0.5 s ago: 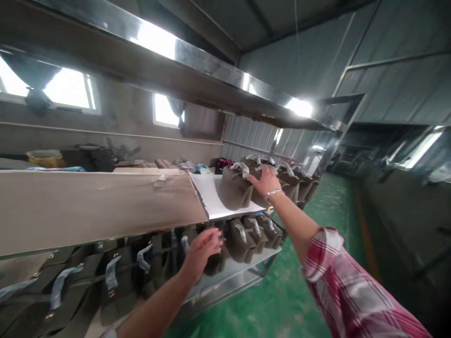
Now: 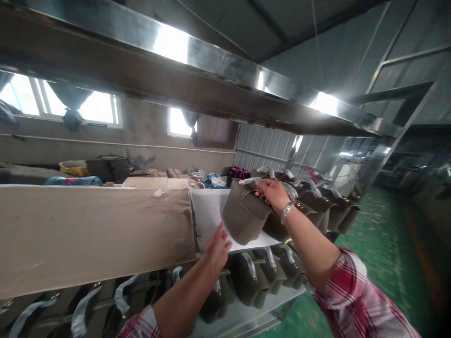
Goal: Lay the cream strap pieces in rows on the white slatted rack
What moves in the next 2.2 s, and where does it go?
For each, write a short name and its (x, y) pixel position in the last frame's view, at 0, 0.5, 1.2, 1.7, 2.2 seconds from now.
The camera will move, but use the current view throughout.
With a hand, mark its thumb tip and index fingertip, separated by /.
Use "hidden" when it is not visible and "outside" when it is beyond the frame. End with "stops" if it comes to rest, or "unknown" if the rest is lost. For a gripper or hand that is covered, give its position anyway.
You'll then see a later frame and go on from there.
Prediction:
olive-brown handbag with wrapped handle: (245, 212) (250, 209) (256, 209) (260, 217) (272, 217)
left hand: (222, 224)/(225, 226) (233, 220)/(234, 222) (247, 238)/(240, 233) (260, 192)/(247, 185) (302, 184)/(285, 181)
right hand: (257, 182)/(259, 189) (260, 179)/(265, 186) (257, 186)/(259, 192) (321, 176)/(321, 176) (324, 187)/(334, 192)

